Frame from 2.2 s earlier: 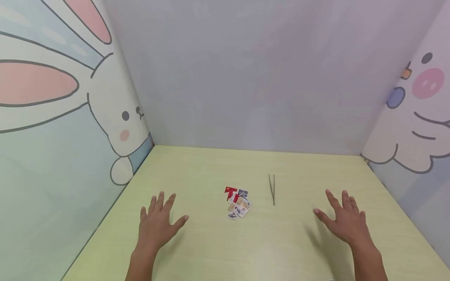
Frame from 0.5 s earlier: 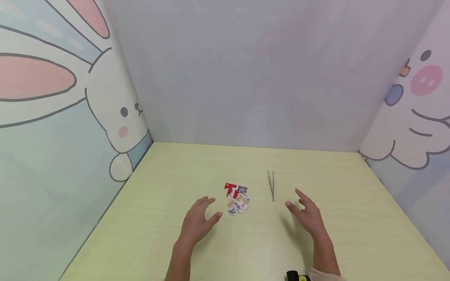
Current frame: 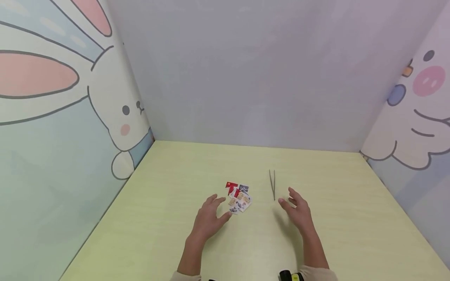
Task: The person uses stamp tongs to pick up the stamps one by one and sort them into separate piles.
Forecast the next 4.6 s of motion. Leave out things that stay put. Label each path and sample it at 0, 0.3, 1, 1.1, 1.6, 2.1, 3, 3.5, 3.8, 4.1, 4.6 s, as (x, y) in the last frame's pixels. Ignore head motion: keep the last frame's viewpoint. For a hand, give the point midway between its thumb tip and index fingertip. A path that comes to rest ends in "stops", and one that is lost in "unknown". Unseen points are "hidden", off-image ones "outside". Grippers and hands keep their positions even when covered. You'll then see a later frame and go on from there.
metal stamp tongs: (273, 186) (273, 186) (273, 186) (273, 186) (273, 184) (273, 183) (272, 183) (272, 184) (271, 185) (268, 187) (267, 195)
left hand: (228, 210) (235, 210) (242, 208) (243, 209) (246, 213) (246, 217) (244, 220) stops
right hand: (287, 196) (282, 193) (277, 184) (276, 183) (275, 184) (273, 188) (277, 188) (278, 191) (278, 192) (275, 195) (274, 201)

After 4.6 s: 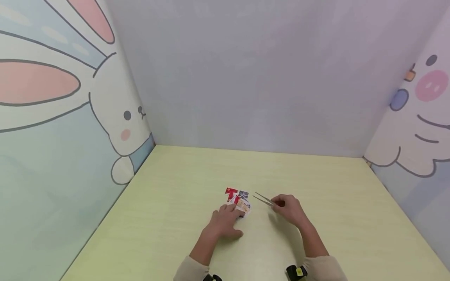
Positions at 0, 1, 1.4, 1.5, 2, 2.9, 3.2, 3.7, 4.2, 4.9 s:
metal stamp tongs: (266, 201) (264, 212) (263, 213) (264, 213) (262, 212) (269, 207) (273, 205) (274, 199) (271, 191) (268, 186)
white and orange illustrated stamp: (243, 207) (243, 207) (243, 207) (243, 207) (243, 208) (250, 204) (253, 200) (255, 192) (254, 184) (250, 179)
left hand: (243, 227) (243, 228) (243, 228) (243, 229) (243, 227) (243, 227) (242, 224) (244, 220) stops
right hand: (274, 207) (273, 217) (271, 217) (271, 218) (271, 216) (277, 212) (280, 211) (281, 204) (278, 196) (273, 191)

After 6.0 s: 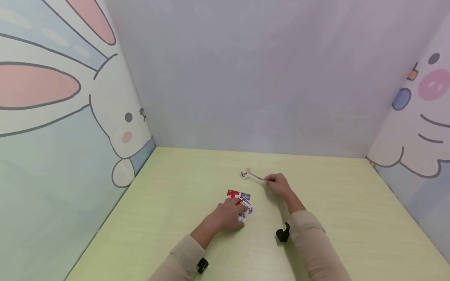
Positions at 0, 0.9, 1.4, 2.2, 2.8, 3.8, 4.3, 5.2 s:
metal stamp tongs: (262, 179) (259, 180) (260, 182) (261, 193) (264, 198) (266, 209) stops
right hand: (267, 183) (265, 184) (266, 185) (268, 198) (272, 204) (274, 215) stops

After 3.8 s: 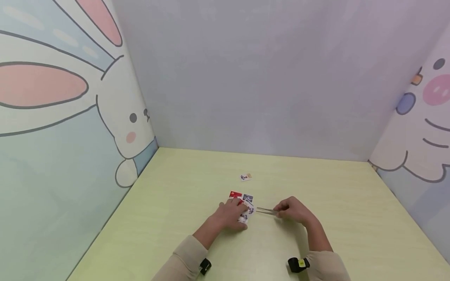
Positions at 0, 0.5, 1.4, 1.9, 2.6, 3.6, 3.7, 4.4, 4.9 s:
metal stamp tongs: (269, 212) (270, 212) (268, 211) (268, 209) (274, 206) (285, 199) (285, 199) (285, 191) (283, 188)
white and orange illustrated stamp: (250, 209) (250, 209) (251, 207) (251, 205) (255, 202) (265, 190) (266, 190) (267, 183) (265, 180)
left hand: (248, 221) (248, 220) (249, 221) (249, 221) (247, 224) (241, 233) stops
right hand: (277, 217) (277, 217) (275, 215) (277, 214) (283, 213) (292, 205) (292, 204) (293, 196) (289, 193)

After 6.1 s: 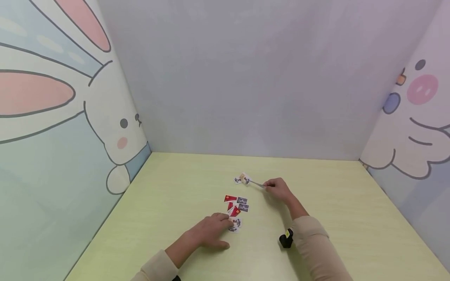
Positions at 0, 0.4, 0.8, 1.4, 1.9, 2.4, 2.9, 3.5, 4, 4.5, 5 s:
metal stamp tongs: (260, 185) (258, 186) (257, 186) (261, 190) (262, 196) (263, 204) (261, 211) (257, 218) (254, 222) stops
right hand: (267, 189) (264, 190) (263, 191) (267, 195) (269, 202) (270, 209) (268, 216) (265, 223) (261, 227) stops

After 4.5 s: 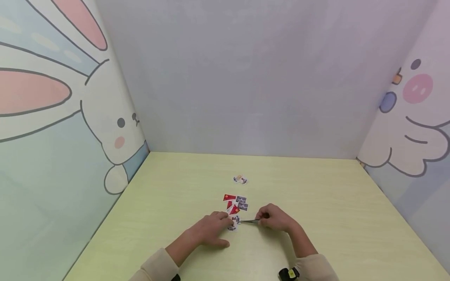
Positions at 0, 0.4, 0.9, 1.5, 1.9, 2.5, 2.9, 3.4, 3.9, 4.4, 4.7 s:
metal stamp tongs: (252, 221) (252, 222) (257, 215) (261, 207) (263, 201) (263, 191) (261, 188) (260, 187) (258, 186) (259, 187) (259, 190)
white and orange illustrated stamp: (235, 220) (235, 220) (237, 213) (241, 203) (244, 195) (245, 184) (244, 180) stops
left hand: (232, 238) (232, 238) (232, 235) (231, 231) stops
right hand: (259, 225) (261, 226) (266, 220) (269, 212) (269, 205) (269, 196) (267, 192) (267, 192) (264, 190) (265, 193) (265, 196)

